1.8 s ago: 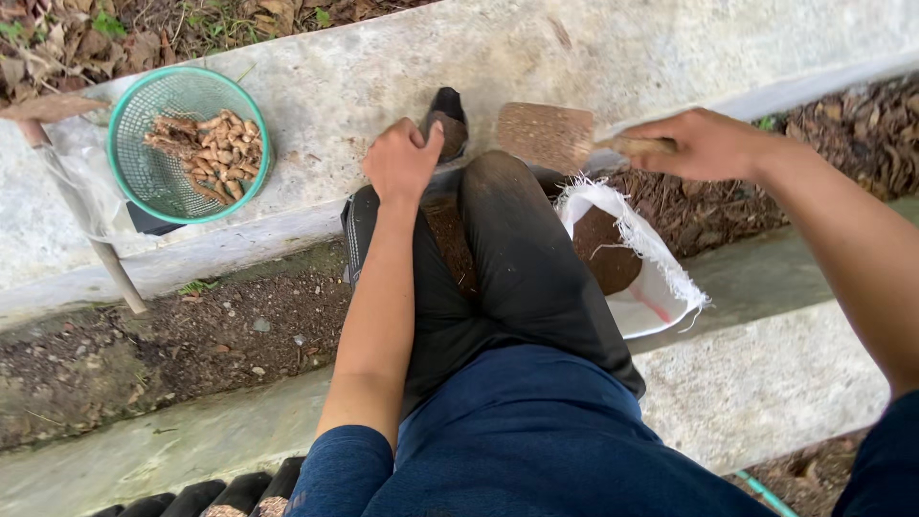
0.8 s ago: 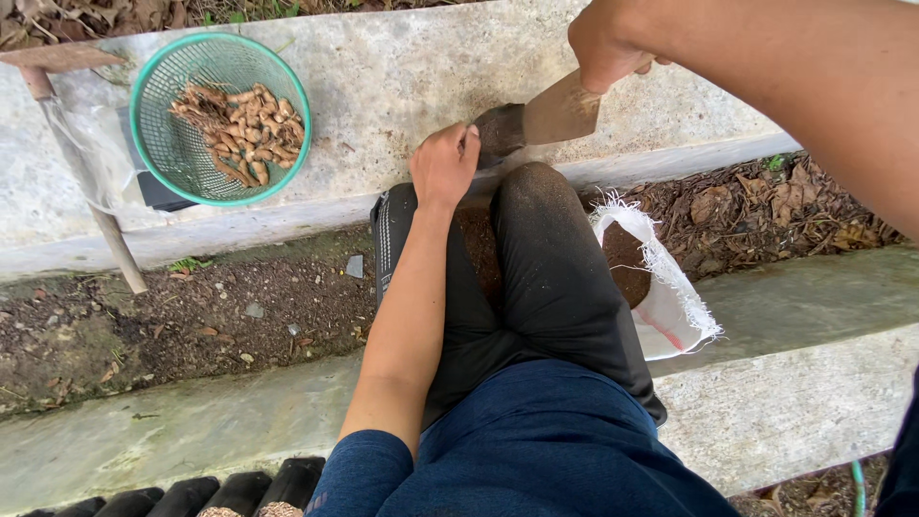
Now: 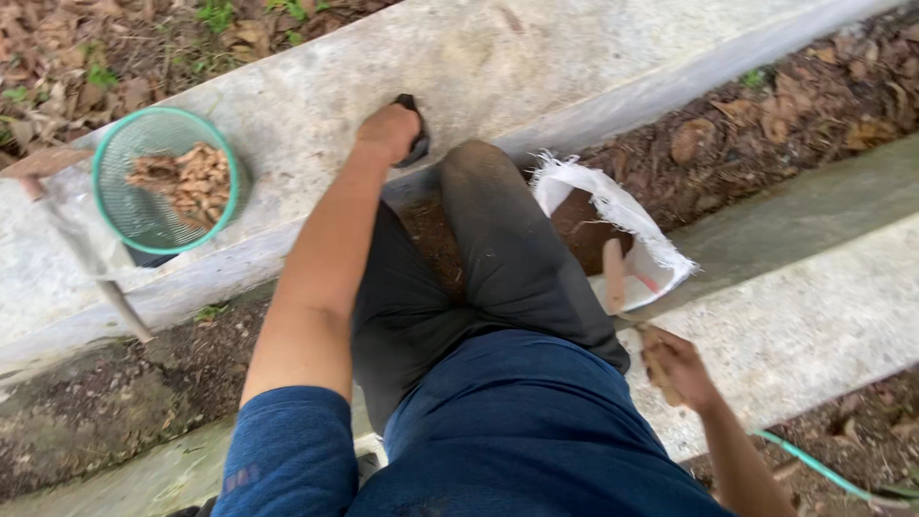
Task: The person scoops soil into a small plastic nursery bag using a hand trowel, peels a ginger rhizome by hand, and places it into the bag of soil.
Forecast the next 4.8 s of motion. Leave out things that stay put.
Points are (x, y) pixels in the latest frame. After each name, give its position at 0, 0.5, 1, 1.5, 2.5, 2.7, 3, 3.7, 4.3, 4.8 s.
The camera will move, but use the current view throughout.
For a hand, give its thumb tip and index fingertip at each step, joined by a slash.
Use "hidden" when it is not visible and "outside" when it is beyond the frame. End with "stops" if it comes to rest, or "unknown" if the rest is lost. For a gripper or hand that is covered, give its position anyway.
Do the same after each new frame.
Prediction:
hand trowel with wooden handle: (620, 304) (688, 333) (672, 327) stops
left hand: (407, 136)/(406, 135) (336, 110)/(340, 109) (385, 171)/(351, 111) (377, 162)/(341, 108) (393, 165)/(370, 108) stops
right hand: (651, 346)/(645, 330) (676, 368)/(695, 366) (453, 125)/(440, 119) (433, 113)/(439, 132) (419, 127)/(422, 118) (417, 130)/(419, 118) (421, 124)/(399, 102) (426, 135)/(416, 120) (423, 136)/(422, 132) (414, 144)/(409, 132)

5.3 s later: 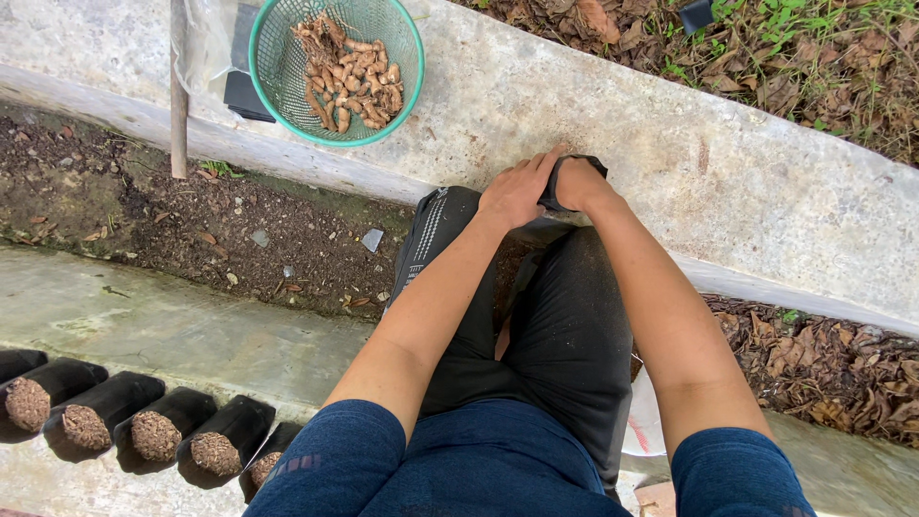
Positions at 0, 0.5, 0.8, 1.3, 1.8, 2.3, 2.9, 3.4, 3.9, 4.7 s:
small ginger rhizome: hidden hidden hidden hidden (566, 239) (574, 281) (566, 288) (556, 274) (554, 277) (544, 276)
left hand: (538, 207)/(560, 148) (413, 126)/(406, 103) (296, 100)/(290, 97) (317, 82)/(307, 62) (553, 259)/(555, 240) (554, 291)/(548, 261) (553, 289)/(564, 279) (543, 269)/(548, 262) stops
right hand: (557, 186)/(559, 185) (667, 218)/(656, 212) (675, 274)/(723, 271) (685, 329)/(715, 320) (594, 309)/(598, 294) (570, 284)/(560, 278) (561, 293)/(551, 294) (552, 285)/(545, 280) (548, 280)/(547, 277) (536, 281)/(542, 278)

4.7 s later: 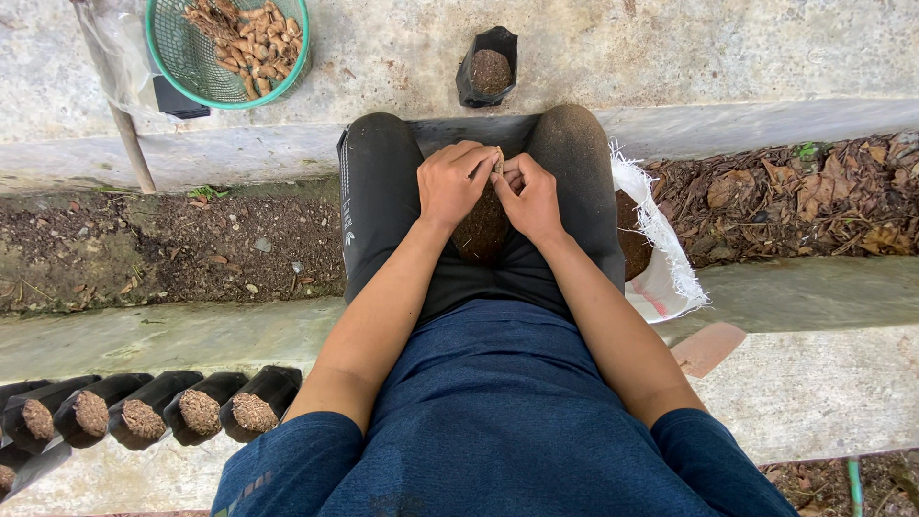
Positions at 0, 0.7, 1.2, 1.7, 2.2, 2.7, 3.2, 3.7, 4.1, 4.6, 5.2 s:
left hand: (491, 150)/(495, 148) (493, 150)/(493, 153) (494, 152)/(491, 154) (496, 153)/(496, 155) (499, 154)/(491, 155) (480, 154)/(495, 138) (496, 156)/(502, 152) (505, 167)/(511, 165) (503, 168)/(513, 164) (492, 151)/(502, 149) (491, 151)/(500, 151)
right hand: (496, 174)/(501, 169) (496, 170)/(502, 169) (498, 170)/(504, 172) (498, 170)/(505, 171) (495, 170)/(503, 170) (505, 166)/(495, 142) (508, 163)/(498, 155) (512, 168)/(500, 184) (513, 169)/(502, 189) (509, 170)/(495, 167) (508, 170)/(499, 169)

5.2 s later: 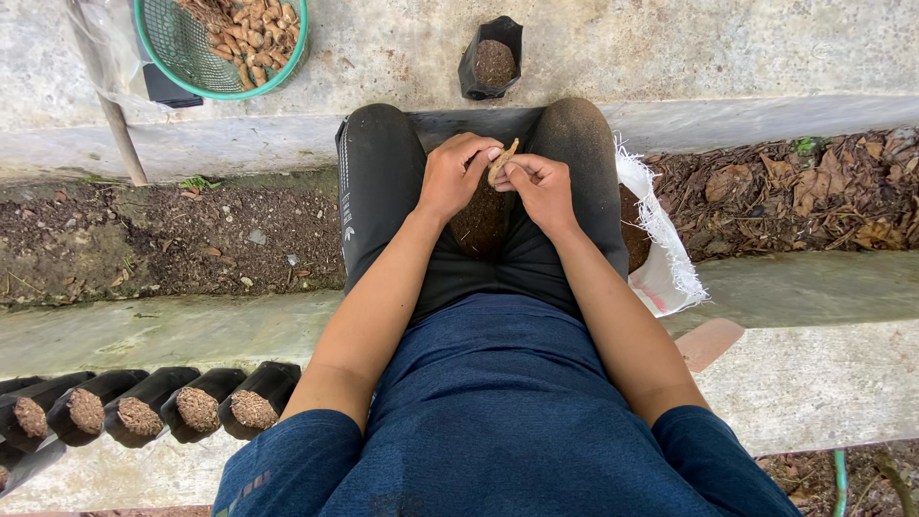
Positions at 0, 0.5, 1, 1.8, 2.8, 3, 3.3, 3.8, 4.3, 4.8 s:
hand trowel with wooden handle: (698, 350) (698, 350) (698, 350) (698, 350) (698, 350) (698, 350) (698, 350) (698, 350) (886, 359) (753, 247)
small ginger rhizome: (501, 162) (504, 146) (491, 47) (493, 69) stops
left hand: (494, 144)/(502, 145) (491, 136)/(500, 133) (491, 130)/(498, 136) (484, 128)/(492, 136) (488, 124)/(494, 125) (489, 125)/(495, 127) (478, 119)/(486, 123) (506, 104)/(500, 50) (464, 84)/(465, 41) (473, 75)/(469, 42)
right hand: (510, 164)/(500, 163) (510, 160)/(501, 147) (494, 52)/(492, 29) (514, 17)/(503, 23) (516, 84)/(521, 91) (520, 86)/(527, 96) (522, 78)/(511, 82) (678, 367)/(715, 373) (642, 359)/(653, 362) (604, 257)/(620, 251)

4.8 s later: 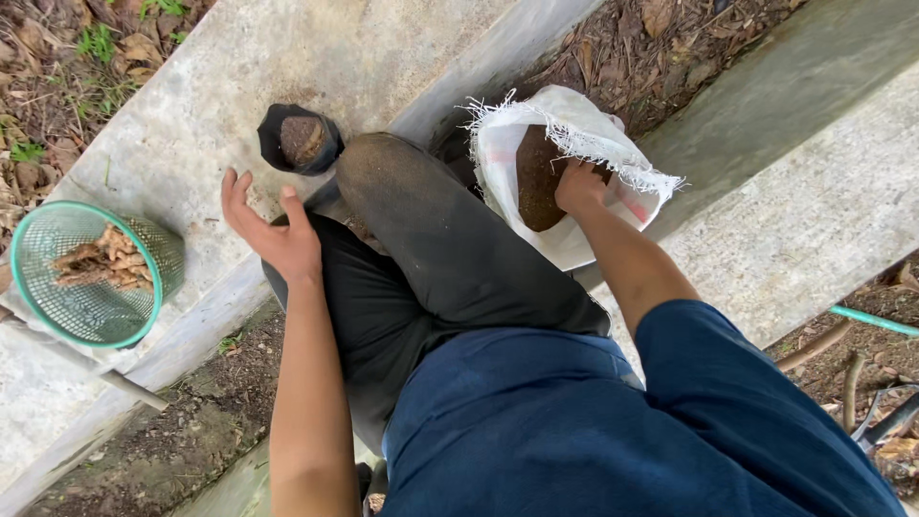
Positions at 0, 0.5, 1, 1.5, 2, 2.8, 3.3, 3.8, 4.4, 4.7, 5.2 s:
hand trowel with wooden handle: (583, 213) (547, 174) (560, 169) (572, 189) (589, 173) (568, 187) (549, 180) (553, 186) (608, 206) (623, 216) (610, 220)
right hand: (564, 192)/(578, 173) (546, 197)/(552, 191) (577, 186)/(576, 179) (599, 211)/(603, 204) (617, 168)/(614, 156) (596, 203)/(602, 204) (561, 194)/(564, 189) (579, 200)/(575, 183) (650, 233)/(640, 211) (665, 248)/(658, 219) (638, 251)/(636, 227)

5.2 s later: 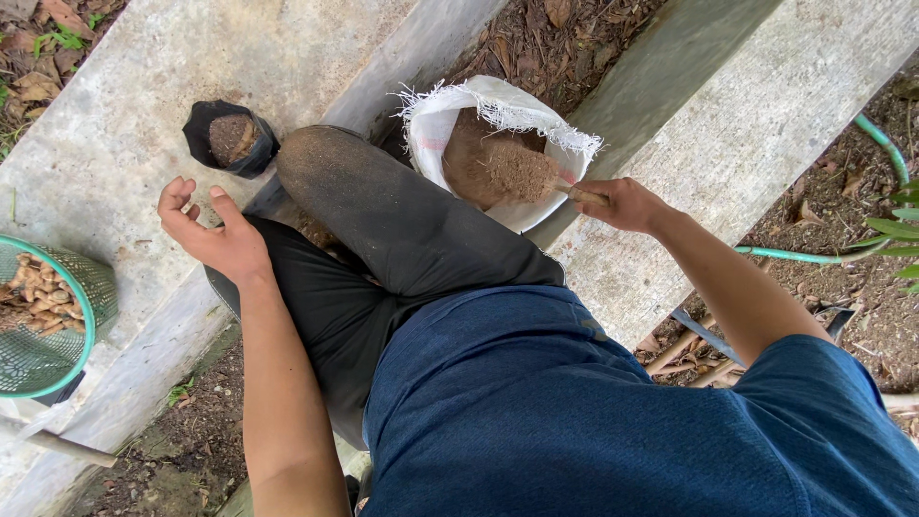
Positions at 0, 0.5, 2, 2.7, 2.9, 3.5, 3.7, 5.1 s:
hand trowel with wooden handle: (547, 182) (550, 180) (549, 178) (552, 175) (552, 173) (402, 94) (291, 87) (212, 101)
left hand: (212, 194)/(186, 185) (210, 195)/(187, 186) (212, 196)/(186, 187) (211, 196)/(185, 186) (211, 195)/(187, 187) (218, 191)/(187, 188) (218, 188)/(188, 182) (215, 188)/(208, 177)
right hand: (577, 209)/(572, 189) (581, 205)/(576, 186) (577, 204)/(574, 186) (582, 203)/(576, 185) (582, 200)/(579, 182) (460, 103)/(442, 88) (360, 100)/(345, 86) (285, 133)/(259, 109)

